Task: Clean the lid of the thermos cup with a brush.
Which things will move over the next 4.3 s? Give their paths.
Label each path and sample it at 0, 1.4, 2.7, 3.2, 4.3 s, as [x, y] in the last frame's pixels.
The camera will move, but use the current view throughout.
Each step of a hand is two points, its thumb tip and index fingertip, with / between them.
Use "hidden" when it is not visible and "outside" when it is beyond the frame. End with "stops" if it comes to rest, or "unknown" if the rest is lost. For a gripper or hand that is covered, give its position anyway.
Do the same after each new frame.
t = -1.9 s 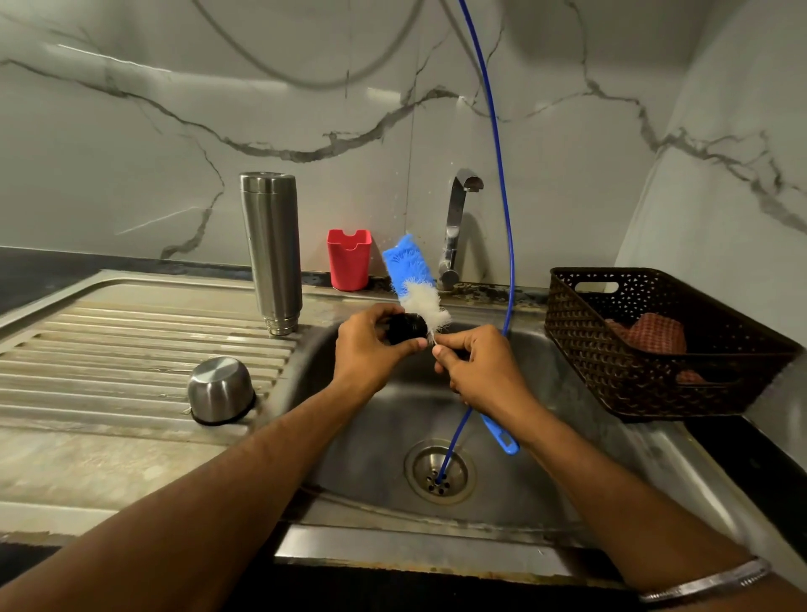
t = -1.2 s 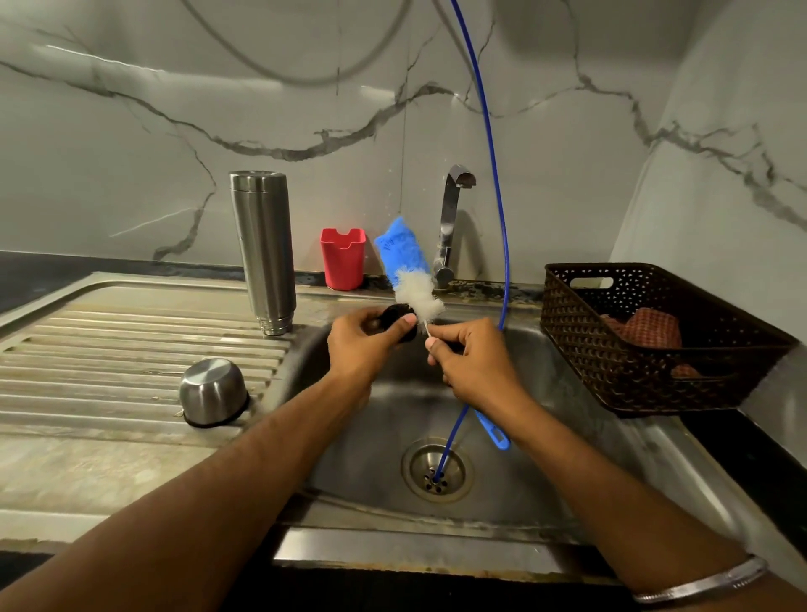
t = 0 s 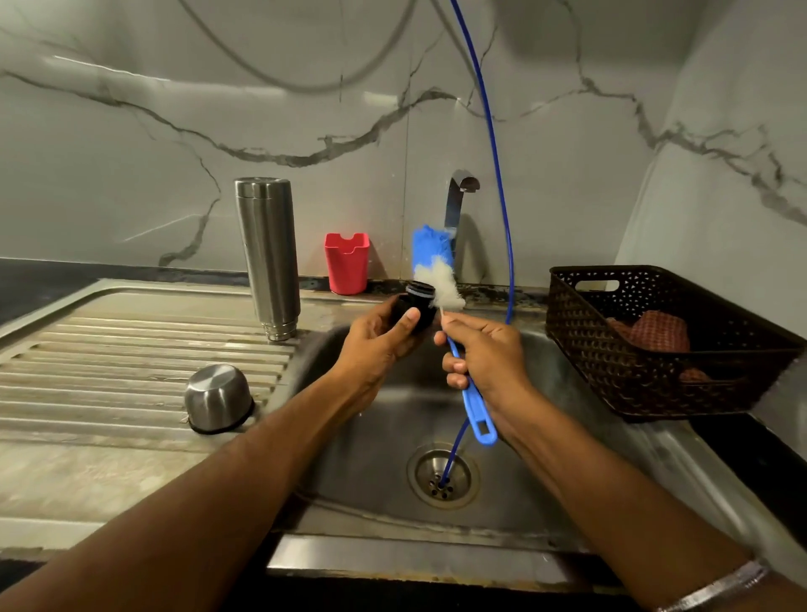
blue and white bottle brush: [441, 293] [434, 312] [417, 297] [416, 306] [427, 294]
black thermos stopper: [414, 307] [408, 307] [403, 329] [388, 314] [398, 325]
left hand: [415, 319]/[416, 303] [394, 300]/[406, 291] [405, 326]/[410, 314] [392, 320]/[387, 295] [381, 311]/[398, 305]
right hand: [443, 320]/[431, 322] [436, 333]/[424, 339] [436, 334]/[430, 318] [433, 342]/[425, 326] [443, 333]/[429, 338]

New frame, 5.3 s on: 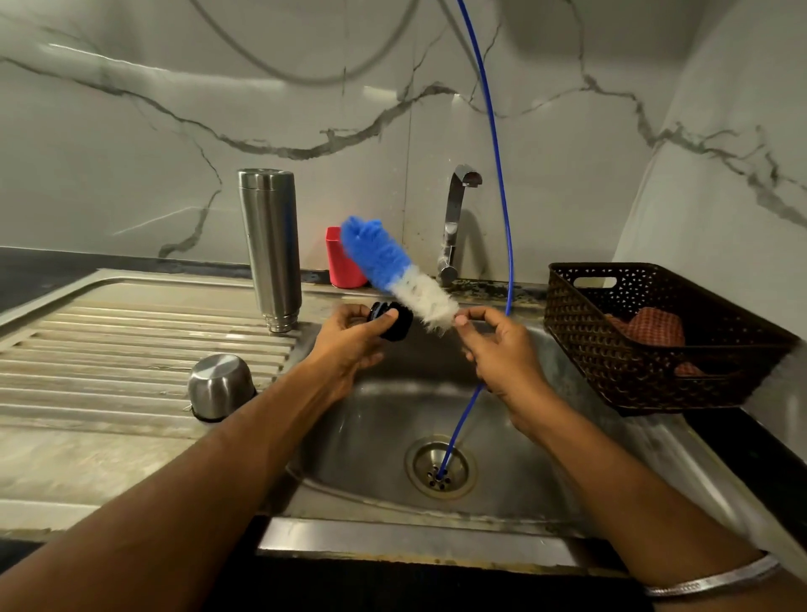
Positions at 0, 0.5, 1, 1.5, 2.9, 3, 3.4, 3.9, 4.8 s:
blue and white bottle brush: [432, 307] [442, 322] [429, 332] [431, 318] [439, 325] [432, 328] [439, 326] [433, 323] [430, 326]
black thermos stopper: [392, 321] [405, 329] [385, 322] [403, 323] [388, 294] [381, 292] [390, 303] [380, 311] [377, 309]
left hand: [395, 321]/[377, 315] [408, 330]/[397, 318] [389, 320]/[381, 312] [401, 318]/[394, 312] [378, 306]/[387, 292] [374, 302]/[378, 289] [398, 318]/[399, 311] [390, 314]/[387, 314] [393, 313]/[399, 302]
right hand: [461, 317]/[456, 314] [470, 303]/[452, 322] [451, 325]/[436, 323] [438, 325]/[446, 281] [448, 325]/[433, 330] [442, 329]/[426, 333] [447, 323]/[432, 324] [439, 326]/[444, 298] [440, 326]/[434, 318]

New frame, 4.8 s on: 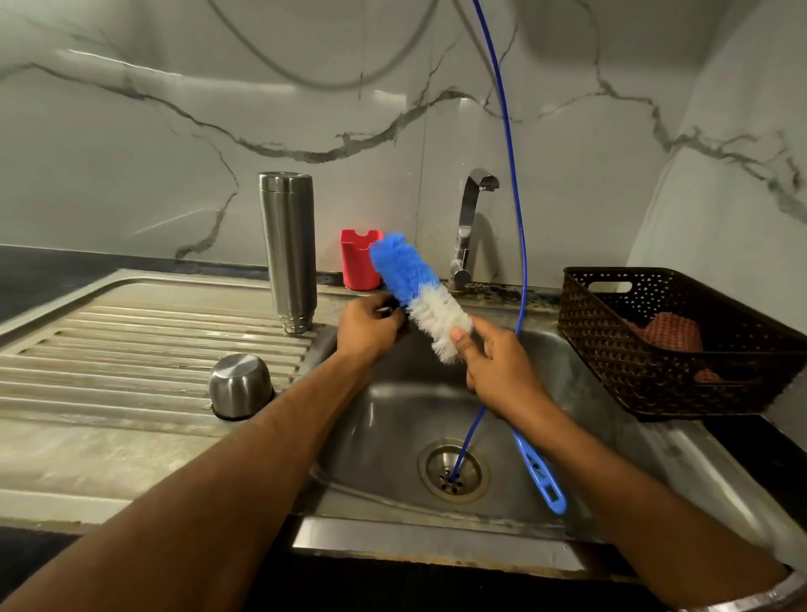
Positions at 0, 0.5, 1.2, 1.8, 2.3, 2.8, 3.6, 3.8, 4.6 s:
blue and white bottle brush: [445, 328] [458, 326] [457, 335] [460, 326] [462, 292] [456, 333] [449, 343] [450, 346] [483, 348]
black thermos stopper: [392, 310] [416, 318] [406, 309] [416, 320] [418, 346] [302, 317] [277, 333] stops
steel thermos cup lid: [240, 386] [240, 386] [240, 386] [240, 386] [240, 386] [240, 386] [240, 386] [253, 384] [380, 314]
left hand: [408, 315]/[414, 304] [410, 325]/[415, 307] [405, 322]/[410, 320] [425, 309]/[418, 297] [441, 361]/[419, 331] [320, 332]/[305, 292] [281, 367]/[241, 336] [277, 397]/[270, 349] [381, 294]/[367, 304]
right hand: [455, 328]/[449, 320] [466, 324]/[466, 309] [470, 329]/[457, 322] [471, 324]/[462, 313] [483, 323]/[485, 298] [479, 343]/[473, 348] [472, 352]/[469, 358] [475, 353]/[470, 360] [517, 362]/[520, 371]

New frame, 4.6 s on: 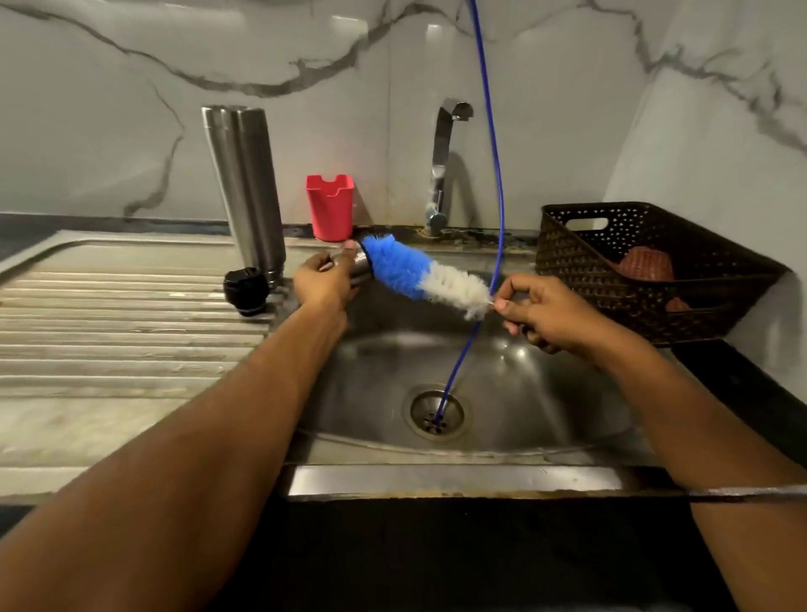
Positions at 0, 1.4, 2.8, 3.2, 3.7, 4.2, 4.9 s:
blue and white bottle brush: [462, 291] [459, 270] [434, 301] [431, 287] [426, 302] [415, 296] [422, 302]
steel thermos cup lid: [354, 264] [351, 259] [345, 268] [332, 267] [335, 267] [325, 264] [341, 265]
left hand: [354, 242]/[340, 254] [347, 218]/[353, 252] [339, 233]/[345, 263] [325, 230]/[334, 263] [327, 226]/[333, 258] [316, 232]/[322, 259] [334, 229]/[341, 255]
right hand: [496, 303]/[498, 311] [500, 290]/[508, 273] [472, 319]/[463, 327] [481, 296]/[480, 299] [470, 330]/[468, 323] [467, 308]/[458, 335] [438, 311]/[449, 320]

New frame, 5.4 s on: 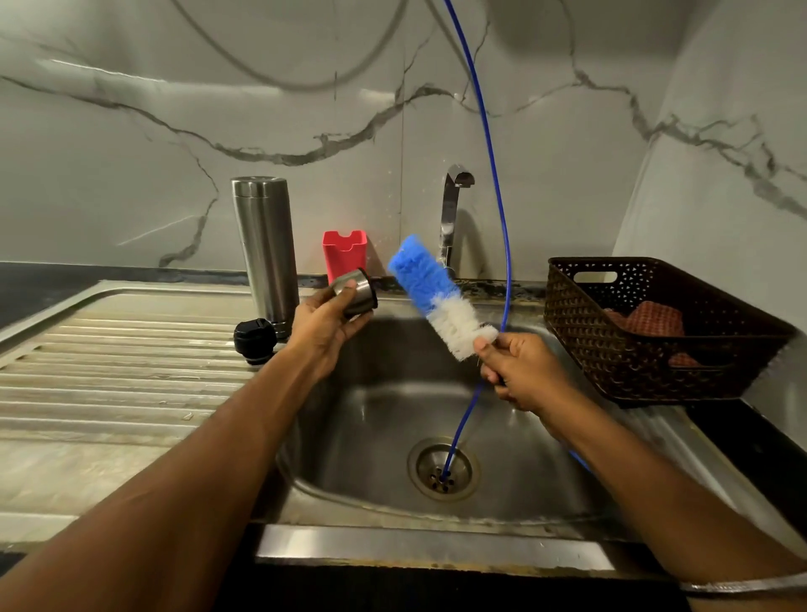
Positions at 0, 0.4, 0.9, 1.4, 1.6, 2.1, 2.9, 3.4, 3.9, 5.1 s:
blue and white bottle brush: [462, 329] [451, 326] [446, 321] [460, 323] [450, 324] [443, 308] [445, 318] [447, 310] [442, 316] [467, 324]
steel thermos cup lid: [354, 293] [406, 302] [400, 308] [431, 317] [411, 301] [405, 299] [407, 305] [405, 304] [402, 301] [413, 333]
left hand: [355, 288]/[353, 289] [406, 297]/[401, 294] [403, 295]/[398, 300] [430, 310]/[424, 307] [405, 291]/[406, 297] [399, 289]/[409, 295] [407, 300]/[405, 299] [401, 297]/[402, 299] [402, 293]/[404, 298] [425, 326]/[409, 316]
right hand: [477, 338]/[470, 347] [460, 338]/[464, 302] [460, 335]/[461, 294] [470, 334]/[469, 303] [463, 335]/[467, 305] [461, 322]/[463, 290] [459, 326]/[461, 298] [462, 320]/[455, 302] [456, 324]/[453, 310] [485, 326]/[476, 330]

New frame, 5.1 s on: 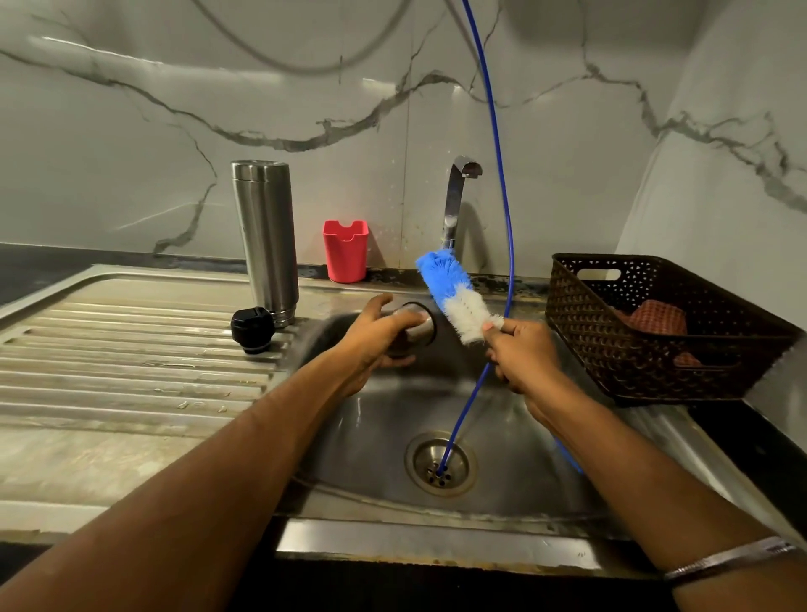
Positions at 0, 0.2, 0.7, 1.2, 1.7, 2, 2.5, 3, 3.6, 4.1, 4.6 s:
blue and white bottle brush: [469, 318] [457, 328] [450, 328] [456, 321] [441, 319] [454, 305] [464, 285] [450, 290] [438, 299] [453, 277] [455, 285]
steel thermos cup lid: [414, 326] [404, 341] [403, 341] [419, 325] [420, 320] [419, 307] [429, 288] [429, 309] [422, 310] [418, 287] [413, 285]
left hand: [426, 319]/[410, 308] [420, 348]/[408, 332] [397, 321]/[402, 333] [397, 279]/[424, 316] [390, 258]/[433, 294] [363, 255]/[440, 297] [360, 253]/[442, 270] [376, 255]/[450, 279] [353, 255]/[452, 293] [342, 249]/[434, 264] [328, 259]/[420, 267]
right hand: [488, 321]/[478, 325] [476, 328]/[470, 331] [468, 331]/[461, 333] [466, 326]/[465, 317] [451, 324]/[450, 316] [465, 312]/[459, 328] [476, 299]/[468, 298] [461, 298]/[469, 271] [451, 309]/[454, 285] [470, 291]/[470, 267] [467, 297]/[460, 297]

